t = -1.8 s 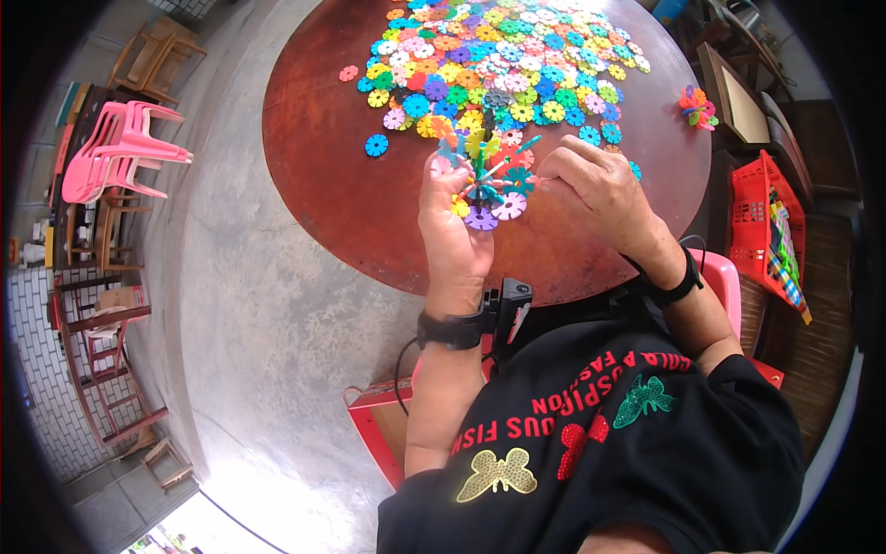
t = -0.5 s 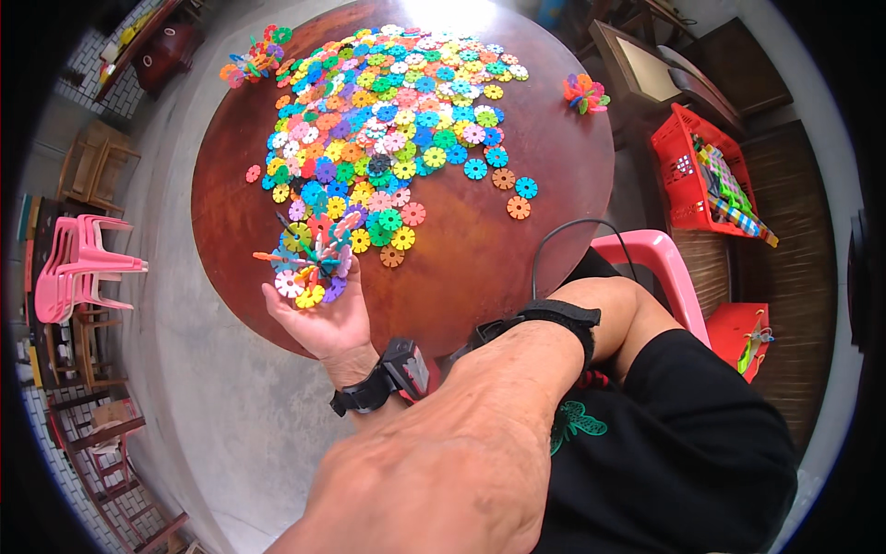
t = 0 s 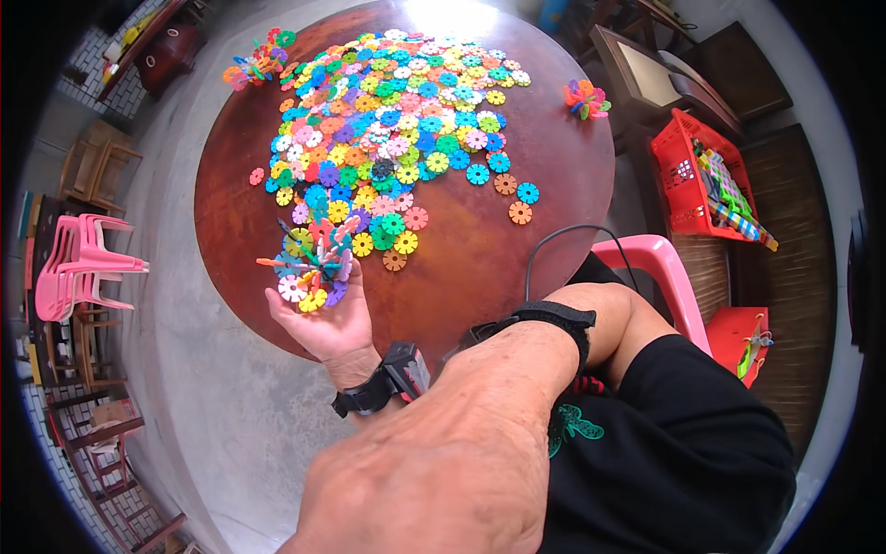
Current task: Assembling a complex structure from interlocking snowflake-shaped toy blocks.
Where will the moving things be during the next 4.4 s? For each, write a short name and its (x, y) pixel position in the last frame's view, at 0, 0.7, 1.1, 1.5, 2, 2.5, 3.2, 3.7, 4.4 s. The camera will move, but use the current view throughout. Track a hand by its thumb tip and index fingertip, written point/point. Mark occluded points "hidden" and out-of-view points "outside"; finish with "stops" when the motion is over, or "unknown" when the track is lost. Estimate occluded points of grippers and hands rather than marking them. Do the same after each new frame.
multicolored snowflake block structure: (316, 263) (312, 265) (288, 293) (299, 274) (306, 273) (314, 267) (333, 254) (342, 255) (350, 259)
orange snowflake disc: hidden hidden hidden hidden hidden hidden (408, 160) (429, 214) (408, 240)
left hand: (265, 287)/(286, 248) (262, 292)/(283, 250) (244, 318)/(259, 272) (257, 296)/(270, 255) (261, 292)/(279, 249) (262, 285)/(286, 237) (291, 270)/(310, 229) (302, 263)/(313, 242) (306, 258)/(323, 223)
right hand: outside outside (364, 477)/(332, 468) (423, 171)/(415, 170) (330, 109)/(316, 110) (374, 142)/(374, 142) (425, 164)/(426, 158) (440, 216)/(431, 205) (415, 235)/(418, 225)

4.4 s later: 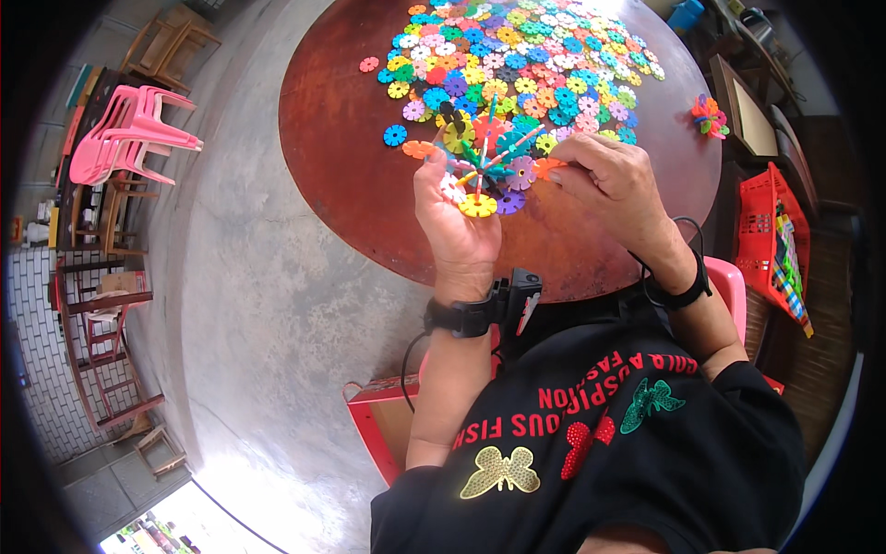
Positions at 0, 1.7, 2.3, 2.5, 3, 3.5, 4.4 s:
multicolored snowflake block structure: (478, 165) (497, 155) (478, 157) (478, 158) (427, 159) (438, 159) (474, 158)
orange snowflake disc: (547, 168) (553, 133) (527, 121) (527, 122) (464, 110) (478, 112) (480, 102)
left hand: (430, 146)/(458, 119) (433, 145)/(478, 121) (417, 144)/(447, 124) (419, 146)/(449, 126) (360, 165)/(398, 125) (371, 163)/(407, 124) (424, 150)/(452, 109)
right hand: (556, 165)/(562, 156) (573, 125)/(568, 113) (587, 163)/(576, 140) (590, 154)/(588, 142) (592, 151)/(592, 142) (551, 144)/(555, 135) (558, 161)/(564, 152)

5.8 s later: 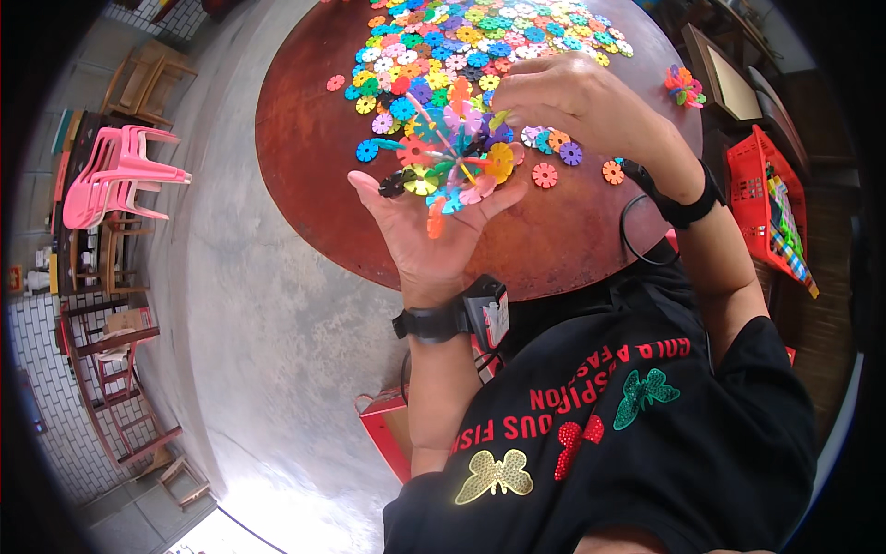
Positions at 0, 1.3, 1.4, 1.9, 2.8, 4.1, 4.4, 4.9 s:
multicolored snowflake block structure: (448, 155) (415, 164) (408, 163) (405, 165) (422, 161) (428, 155) (419, 143) (389, 163)
orange snowflake disc: (458, 94) (397, 104) (385, 110) (379, 112) (398, 105) (408, 104) (389, 103) (418, 115)
yellow-green snowflake disc: (498, 119) (441, 119) (433, 112) (430, 111) (444, 101) (450, 96) (447, 118) (442, 150)
teal snowflake disc: hidden (532, 91) (532, 91) (533, 88) (505, 160) (488, 163) (482, 147) (383, 217)
left hand: (344, 173)/(446, 112) (349, 178)/(392, 139) (346, 180)/(387, 140) (342, 182)/(389, 143) (399, 171)/(399, 159) (398, 170)/(414, 145) (367, 165)/(397, 130) (358, 173)/(378, 137)
right hand: (510, 110)/(510, 101) (562, 123)/(555, 113) (566, 118)/(556, 113) (535, 96)/(533, 74) (520, 160)/(521, 145) (501, 162)/(507, 146) (489, 160)/(483, 127) (630, 235)/(611, 199)

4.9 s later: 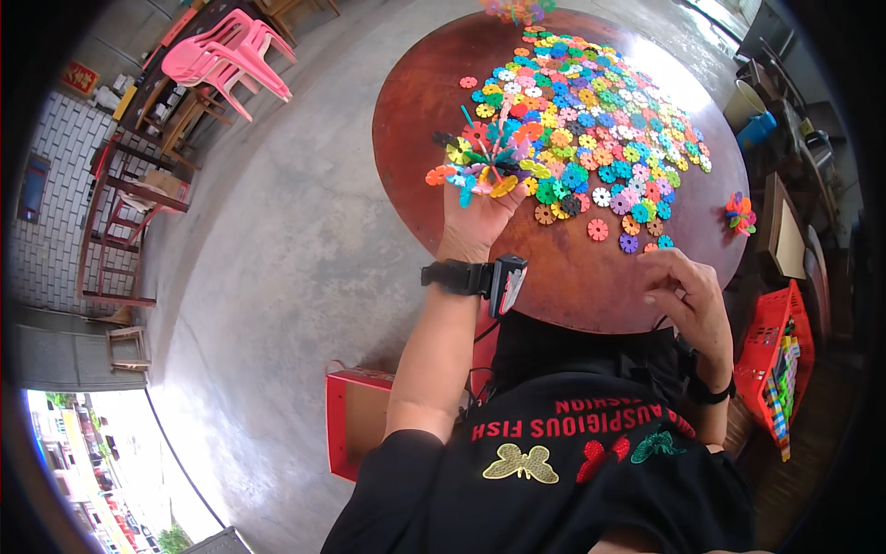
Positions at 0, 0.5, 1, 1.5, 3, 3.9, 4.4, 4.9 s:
multicolored snowflake block structure: (490, 157) (500, 161) (536, 173) (581, 188) (528, 169) (516, 162) (522, 168) (524, 171)
orange snowflake disc: (529, 133) (541, 143) (575, 139) (584, 134) (507, 125) (488, 122) (499, 124) (506, 125)
yellow-green snowflake disc: (534, 168) (546, 179) (581, 165) (617, 151) (541, 125) (524, 114) (535, 122) (544, 127)
teal snowflake disc: (465, 194) (479, 195) (547, 221) (625, 219) (580, 171) (567, 164) (575, 172) (579, 178)
left hand: (464, 151)/(492, 133) (463, 140)/(501, 129) (477, 155)/(521, 143) (499, 154)/(567, 155) (481, 146)/(491, 144) (459, 143)/(482, 133) (470, 147)/(480, 142) (473, 143)/(486, 138)
right hand: (650, 296)/(646, 258) (598, 285)/(585, 226) (581, 213)/(576, 189) (628, 184)/(628, 161) (635, 192)/(634, 191) (611, 155)/(606, 139) (613, 154)/(612, 142) (612, 154)/(615, 143)

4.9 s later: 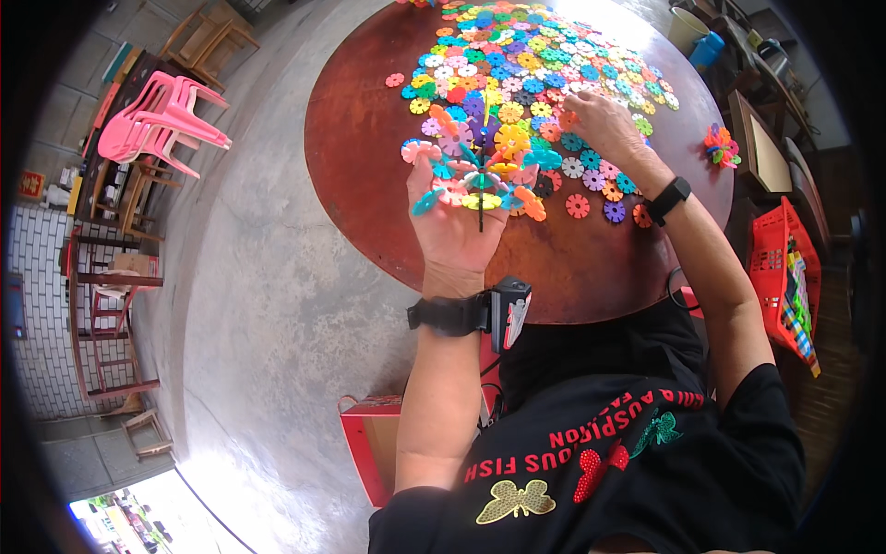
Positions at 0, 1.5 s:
multicolored snowflake block structure: (478, 166) (501, 182)
orange snowflake disc: (443, 119) (486, 123)
yellow-green snowflake disc: (487, 109) (533, 132)
teal snowflake disc: (543, 158) (559, 202)
orange snowflake disc: (568, 119) (576, 158)
left hand: (410, 150)/(423, 140) (434, 145)/(502, 132)
right hand: (570, 116)/(570, 104) (588, 159)/(589, 148)

